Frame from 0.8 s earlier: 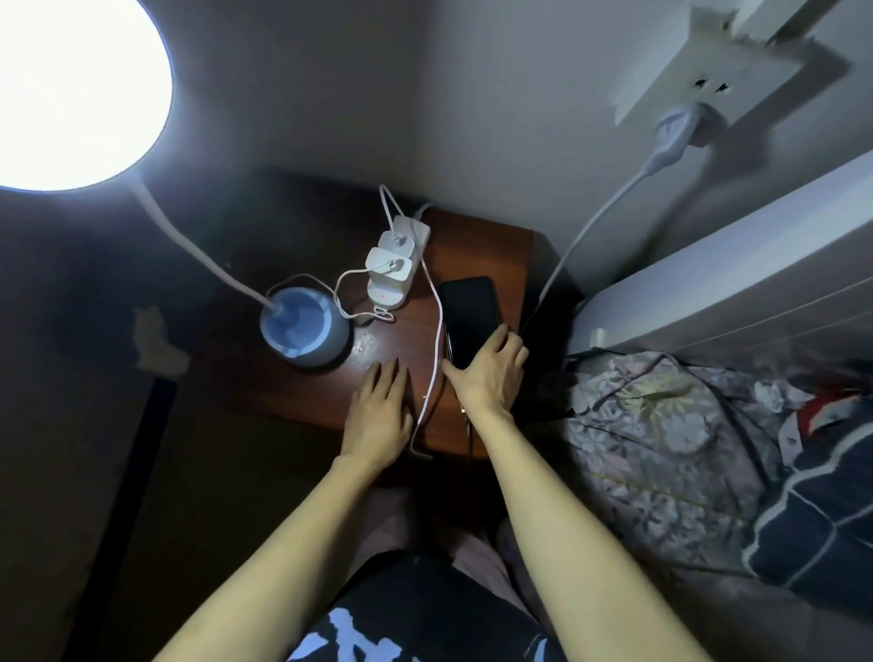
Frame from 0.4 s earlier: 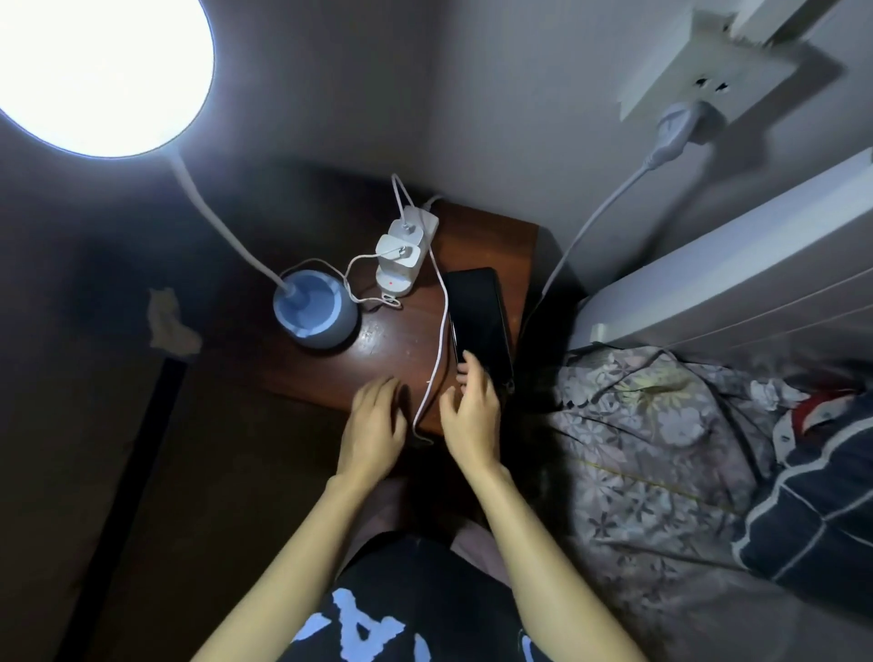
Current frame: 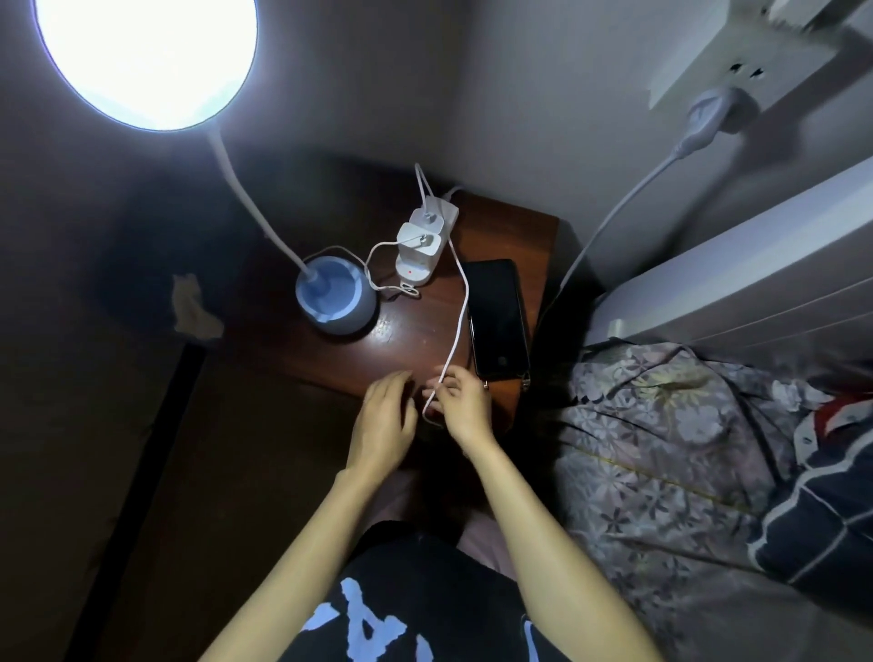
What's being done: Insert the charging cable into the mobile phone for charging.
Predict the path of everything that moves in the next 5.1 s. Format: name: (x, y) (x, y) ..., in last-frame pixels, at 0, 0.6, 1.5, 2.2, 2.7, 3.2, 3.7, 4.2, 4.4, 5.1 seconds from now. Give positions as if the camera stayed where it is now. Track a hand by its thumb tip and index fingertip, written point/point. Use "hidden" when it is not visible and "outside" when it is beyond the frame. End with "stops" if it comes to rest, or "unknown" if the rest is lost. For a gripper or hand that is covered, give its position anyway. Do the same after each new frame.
white charging cable: (454, 347) (468, 297) (502, 287) (408, 264) (328, 315) (320, 320) (324, 316) (321, 318) stops
left hand: (406, 402)/(407, 374) (453, 364)/(457, 368) (438, 379)/(449, 390) (438, 332)/(447, 336) (445, 366)/(457, 364) (384, 408)/(390, 404) (465, 401)/(463, 386) (463, 431)/(465, 428) (470, 414)/(472, 406) (475, 359)/(491, 353)
right hand: (437, 389)/(430, 378) (482, 307)/(472, 298) (496, 301)/(493, 301) (464, 399)/(462, 393) (473, 416)/(464, 418) (454, 429)/(452, 429) (489, 386)/(494, 383) (544, 393)/(534, 384) (531, 367)/(519, 363) (534, 382)/(529, 385)

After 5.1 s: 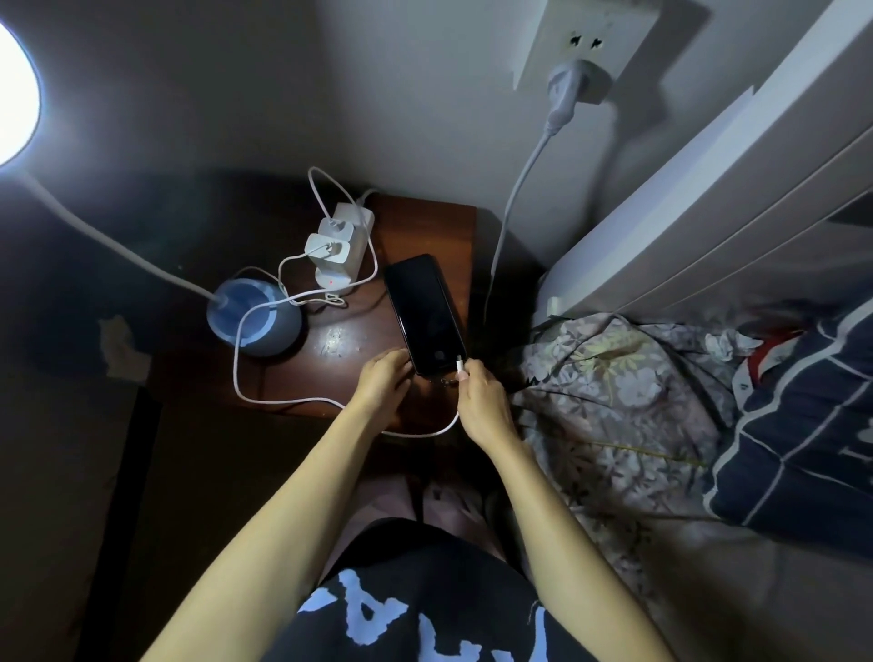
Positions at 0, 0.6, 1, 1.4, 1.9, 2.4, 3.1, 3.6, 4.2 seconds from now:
left hand: (406, 359)/(418, 351) (413, 333)/(422, 335) (410, 327)/(414, 313) (407, 326)/(404, 309) (409, 327)/(405, 306) (406, 331)/(406, 310) (397, 342)/(393, 325) (386, 348)/(398, 338) (393, 372)/(400, 348)
right hand: (466, 373)/(464, 377) (458, 368)/(449, 372) (447, 351)/(437, 355) (440, 356)/(438, 362) (443, 350)/(435, 358) (440, 354)/(430, 358) (471, 354)/(467, 348) (439, 361)/(424, 362) (432, 385)/(428, 360)

